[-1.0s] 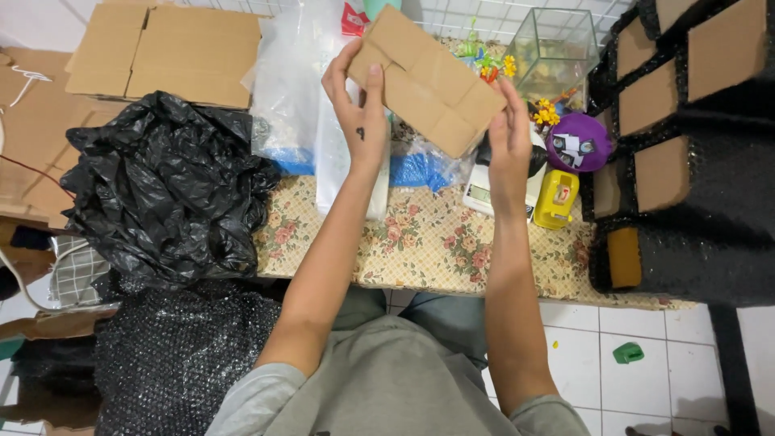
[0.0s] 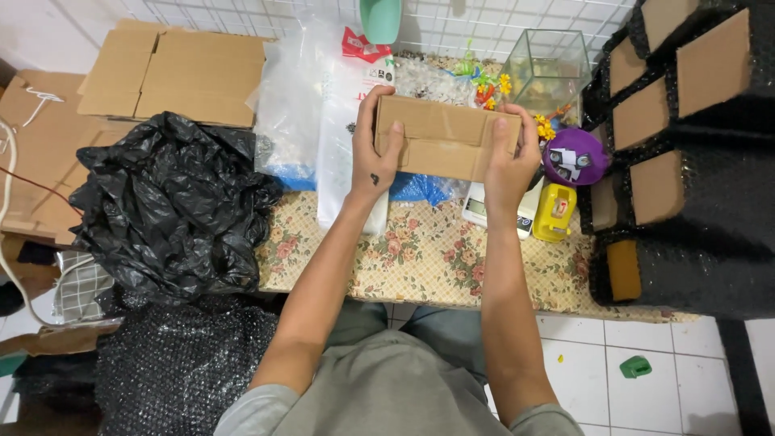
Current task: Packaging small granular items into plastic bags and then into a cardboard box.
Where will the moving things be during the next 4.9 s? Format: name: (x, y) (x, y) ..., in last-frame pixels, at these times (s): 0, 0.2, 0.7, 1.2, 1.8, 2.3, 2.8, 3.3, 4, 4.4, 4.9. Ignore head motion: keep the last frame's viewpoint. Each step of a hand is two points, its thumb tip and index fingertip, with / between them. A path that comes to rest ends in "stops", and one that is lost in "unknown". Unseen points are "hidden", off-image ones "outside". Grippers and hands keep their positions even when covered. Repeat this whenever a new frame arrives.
small brown cardboard box: (446, 139) (451, 143) (460, 132) (443, 137) (435, 153) (430, 154) (423, 147) (427, 144) (422, 143) (423, 145) (446, 150)
left hand: (397, 121)/(389, 86) (401, 124)/(396, 89) (402, 128)/(392, 97) (381, 129)/(376, 90) (403, 175)/(408, 137) (404, 204)/(417, 126) (360, 117)/(366, 100) (374, 123)/(364, 109) (363, 128)/(360, 116) (365, 125)/(360, 116) (449, 190)/(444, 172)
right hand: (502, 118)/(510, 104) (513, 118)/(516, 107) (550, 137)/(556, 88) (524, 133)/(505, 98) (479, 164)/(486, 134) (441, 186)/(472, 119) (510, 149)/(527, 119) (512, 150)/(508, 140) (391, 151)/(375, 140) (386, 151)/(376, 145) (555, 163)/(554, 158)

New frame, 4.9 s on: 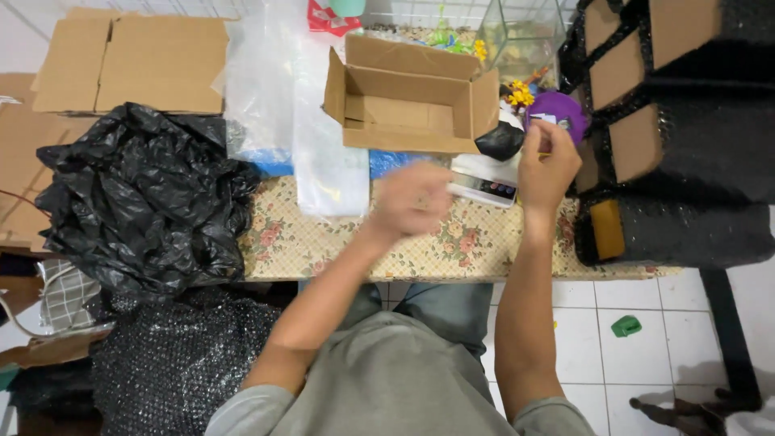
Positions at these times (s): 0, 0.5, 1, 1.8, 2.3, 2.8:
small black plastic-wrapped bundle: (499, 142) (506, 140) (513, 139) (409, 124) (395, 129) (405, 134)
left hand: (426, 163)/(419, 144) (487, 178)/(495, 138) (496, 190)/(515, 159) (405, 150)/(400, 101) (374, 146)/(372, 112) (386, 144)/(386, 118)
right hand: (531, 127)/(530, 121) (498, 136)/(520, 133) (505, 140)/(521, 134) (417, 121)/(423, 107) (400, 130)/(402, 111) (411, 131)/(417, 122)

